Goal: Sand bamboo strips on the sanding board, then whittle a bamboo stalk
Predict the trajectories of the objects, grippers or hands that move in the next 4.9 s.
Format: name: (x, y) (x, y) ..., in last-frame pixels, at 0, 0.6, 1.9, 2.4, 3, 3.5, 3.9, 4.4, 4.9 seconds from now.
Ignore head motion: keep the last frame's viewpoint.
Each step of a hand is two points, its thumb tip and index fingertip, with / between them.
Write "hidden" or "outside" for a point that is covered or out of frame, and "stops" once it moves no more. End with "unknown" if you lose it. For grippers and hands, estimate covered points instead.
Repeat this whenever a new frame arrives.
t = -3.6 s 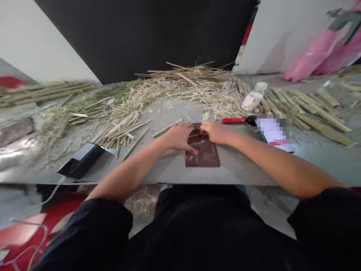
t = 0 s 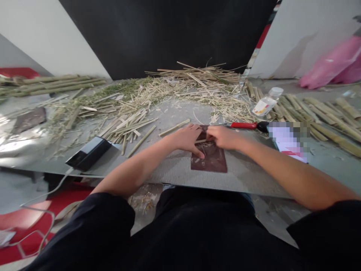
short flat bamboo strip: (202, 141) (200, 143) (203, 136) (201, 139) (201, 140) (204, 135) (201, 142) (208, 131) (199, 142)

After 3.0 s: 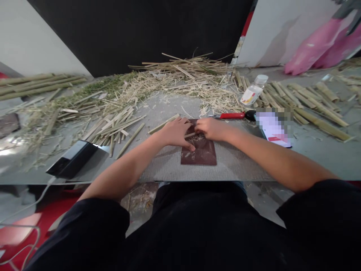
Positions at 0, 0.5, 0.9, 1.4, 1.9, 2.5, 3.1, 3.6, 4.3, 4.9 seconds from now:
short flat bamboo strip: (192, 135) (194, 130) (192, 137) (199, 125) (190, 137) (191, 129) (192, 130) (192, 130) (191, 136) (197, 126)
left hand: (193, 148)/(194, 129) (194, 149)/(193, 129) (194, 149)/(192, 130) (194, 149)/(194, 126) (194, 149)/(193, 129) (191, 131)/(187, 128) (190, 133)/(186, 129) (195, 152)/(198, 125) (195, 152)/(196, 126) unknown

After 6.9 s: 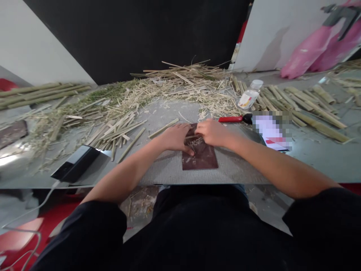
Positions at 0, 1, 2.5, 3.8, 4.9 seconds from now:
short flat bamboo strip: (192, 137) (197, 127) (189, 137) (187, 141) (190, 137)
left hand: (195, 155)/(195, 130) (195, 133)/(191, 139) (192, 156)/(193, 130) stops
right hand: (199, 136)/(197, 140) (198, 129)/(201, 132) (200, 135)/(196, 136) stops

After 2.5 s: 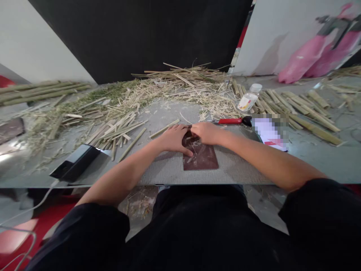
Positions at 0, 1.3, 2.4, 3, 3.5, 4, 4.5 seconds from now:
short flat bamboo strip: (190, 138) (188, 142) (190, 137) (188, 142) (195, 133) (187, 141) (189, 129)
left hand: (193, 156)/(194, 130) (194, 157)/(191, 131) (194, 156)/(193, 131) (194, 156)/(193, 131) (193, 155)/(192, 132) (193, 156)/(192, 131) (182, 131)/(182, 134)

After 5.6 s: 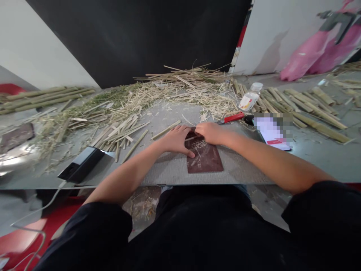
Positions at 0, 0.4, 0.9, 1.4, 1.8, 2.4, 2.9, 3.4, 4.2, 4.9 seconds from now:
short flat bamboo strip: (192, 138) (193, 136) (198, 132) (192, 139) (196, 135) (192, 141) (198, 133) (190, 141) (194, 137) (190, 141)
right hand: (205, 134)/(203, 136) (206, 134)/(204, 136) (206, 132)/(205, 134) (205, 134)/(204, 137) (205, 133)/(204, 136) (206, 134)/(204, 137) (205, 132)/(205, 135) (202, 136)/(200, 138) (204, 134)/(203, 137) (198, 139)/(196, 142)

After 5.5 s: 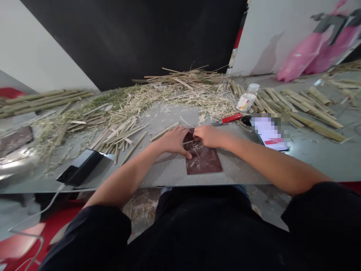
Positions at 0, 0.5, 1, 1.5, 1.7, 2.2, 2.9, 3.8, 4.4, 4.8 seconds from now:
short flat bamboo strip: (190, 142) (190, 133) (192, 139) (193, 139) (191, 141) (193, 138) (194, 138) (190, 142) (197, 134) (193, 139)
left hand: (192, 159)/(193, 133) (183, 135)/(181, 136) (195, 159)/(193, 135) stops
right hand: (202, 140)/(200, 142) (201, 132)/(199, 135) (203, 136)/(200, 139) (204, 135)/(202, 138) (202, 136)/(200, 139) (203, 136)/(201, 139) (204, 135)/(202, 139) (202, 137)/(199, 140) (204, 134)/(202, 138) (202, 137)/(200, 140)

